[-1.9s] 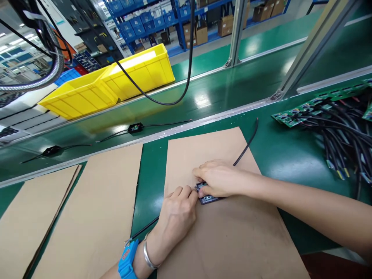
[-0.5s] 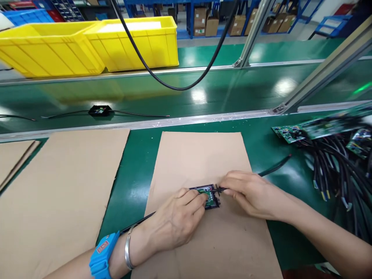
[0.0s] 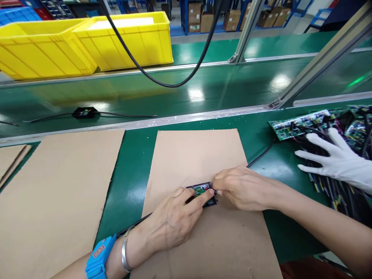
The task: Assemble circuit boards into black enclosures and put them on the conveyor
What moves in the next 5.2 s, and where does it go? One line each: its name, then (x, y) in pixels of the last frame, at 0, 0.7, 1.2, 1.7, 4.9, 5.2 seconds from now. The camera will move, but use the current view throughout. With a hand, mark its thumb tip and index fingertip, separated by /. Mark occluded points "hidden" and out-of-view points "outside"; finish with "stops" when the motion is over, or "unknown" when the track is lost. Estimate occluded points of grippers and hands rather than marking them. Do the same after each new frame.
black enclosure with wired circuit board: (203, 195) (208, 196) (210, 200) (179, 88) (75, 94) (75, 94)
black plastic enclosure: hidden hidden hidden hidden outside (191, 222)
black plastic enclosure: hidden hidden hidden hidden outside (162, 203)
black plastic enclosure: hidden hidden hidden hidden outside (154, 198)
left hand: (193, 211)/(205, 203) (198, 222)/(215, 204) (186, 211)/(192, 188) (143, 99)/(146, 96) outside (172, 218)/(159, 198)
right hand: (224, 189)/(226, 198) (221, 192)/(221, 198) (222, 190)/(220, 189) (234, 86)/(226, 82) outside (193, 241)/(193, 246)

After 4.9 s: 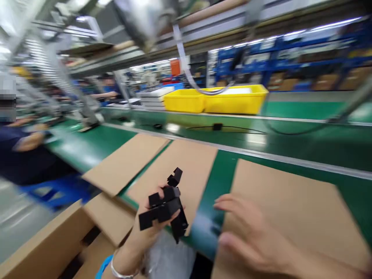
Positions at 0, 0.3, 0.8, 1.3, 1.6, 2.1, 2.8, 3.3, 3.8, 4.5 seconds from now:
black plastic enclosure: (179, 223) (301, 229) (316, 250) (312, 248) (311, 250) outside (304, 258) (312, 257) stops
black plastic enclosure: (166, 209) (276, 196) (304, 213) (298, 214) (302, 217) (347, 232) (292, 226) (296, 227) stops
black plastic enclosure: (155, 211) (299, 193) (328, 197) (298, 177) (296, 192) (296, 192) (288, 198) (278, 195) stops
black plastic enclosure: (171, 188) (268, 185) (259, 186) (264, 178) (256, 171) (266, 174) (266, 172) (260, 161) (269, 178) (269, 178)
left hand: (178, 211)/(166, 196) (293, 207)/(277, 191) (296, 186)/(282, 195) (277, 171)/(272, 168) (269, 171)/(263, 169) (283, 182)/(281, 167) (283, 184)/(281, 181) (265, 163)/(269, 157) outside outside
right hand: (228, 235)/(224, 207) (308, 241)/(310, 243) (331, 232)/(322, 228) (314, 217)/(299, 219) (314, 237)/(300, 227) outside/(343, 215) (308, 258)/(299, 246) outside unknown

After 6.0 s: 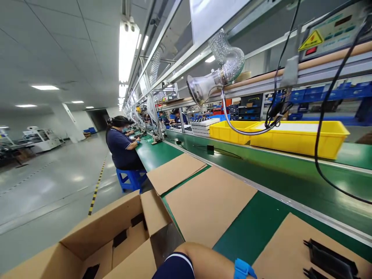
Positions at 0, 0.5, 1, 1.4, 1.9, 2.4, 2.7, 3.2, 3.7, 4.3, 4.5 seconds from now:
black plastic enclosure: (325, 277) (325, 277) (325, 277) (325, 277) (325, 277) outside outside outside outside outside outside
green circuit board with cables: hidden hidden outside outside (325, 272) outside outside outside outside outside outside

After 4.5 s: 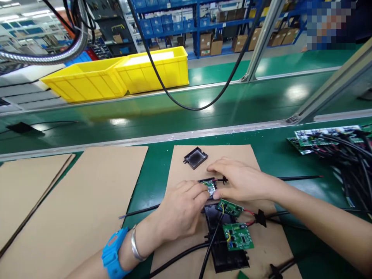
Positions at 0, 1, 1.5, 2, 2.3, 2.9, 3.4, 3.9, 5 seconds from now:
black plastic enclosure: (208, 189) (204, 188) (204, 187) (205, 185) (208, 185) (211, 187) (202, 157) (157, 127) (157, 127)
black plastic enclosure: (196, 158) (196, 158) (196, 158) (196, 158) (196, 158) (196, 158) (197, 161) (197, 164) (201, 195)
green circuit board with cables: (208, 188) (200, 184) (202, 184) (203, 182) (207, 182) (212, 186) (203, 157) (157, 127) (157, 127)
green circuit board with cables: (230, 208) (230, 208) (230, 208) (230, 208) (230, 208) (230, 208) (230, 208) (230, 208) (200, 181)
left hand: (200, 207)/(210, 197) (195, 209)/(208, 200) (194, 208)/(208, 202) (195, 207)/(209, 203) (200, 207)/(210, 203) (202, 202)/(214, 185) (176, 163)/(177, 163) (202, 177)/(199, 158) (206, 182)/(206, 203)
right hand: (210, 196)/(204, 176) (224, 184)/(223, 192) (221, 188)/(223, 196) (221, 185)/(225, 194) (218, 191)/(220, 194) (220, 186)/(218, 190) (226, 146)/(220, 146) (241, 214)/(248, 205) (213, 187)/(206, 179)

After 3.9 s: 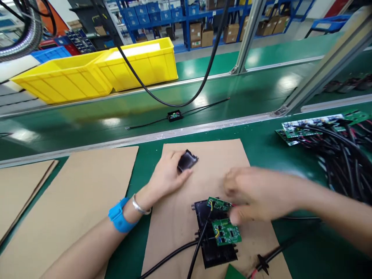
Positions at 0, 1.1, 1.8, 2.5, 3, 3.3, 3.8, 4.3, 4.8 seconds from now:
black plastic enclosure: (187, 161) (191, 192) (194, 196) (195, 195) (196, 194) (196, 194) (193, 197) (201, 192) (200, 191)
green circuit board with cables: (219, 205) (188, 179) (193, 193) (195, 193) (195, 194) (196, 194) (192, 198) (201, 190) (201, 191)
left hand: (192, 174)/(189, 155) (194, 180)/(195, 200) (189, 205)/(189, 184) (180, 200)/(183, 202) (181, 197)/(185, 203) (179, 199)/(187, 197) (181, 196)/(185, 200) (191, 208)/(203, 198) (184, 210)/(201, 198)
right hand: (229, 209)/(236, 200) (201, 184)/(194, 177) (203, 190)/(196, 189) (202, 190)/(199, 195) (200, 192)/(195, 193) (200, 196)/(192, 192) (187, 187)/(183, 186) (204, 205)/(199, 184) (220, 183)/(217, 188)

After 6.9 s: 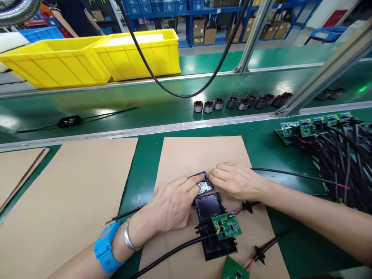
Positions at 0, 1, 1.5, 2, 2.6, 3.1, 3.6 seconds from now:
black plastic enclosure: (201, 184) (206, 180) (203, 185) (188, 177) (105, 108) stops
green circuit board with cables: (202, 185) (207, 181) (203, 185) (188, 177) (105, 108) stops
green circuit board with cables: (226, 226) (226, 226) (226, 226) (226, 226) (226, 226) (224, 214) (217, 179)
left hand: (190, 204)/(202, 191) (197, 202)/(207, 186) (183, 190)/(186, 186) (166, 174)/(174, 174) (129, 135)/(131, 129) (220, 234)/(220, 209) (219, 185)/(217, 178)
right hand: (214, 182)/(212, 181) (213, 179)/(216, 185) (209, 181)/(211, 178) (220, 193)/(217, 179) (224, 142)/(223, 139) (243, 200)/(245, 207) (228, 181)/(225, 175)

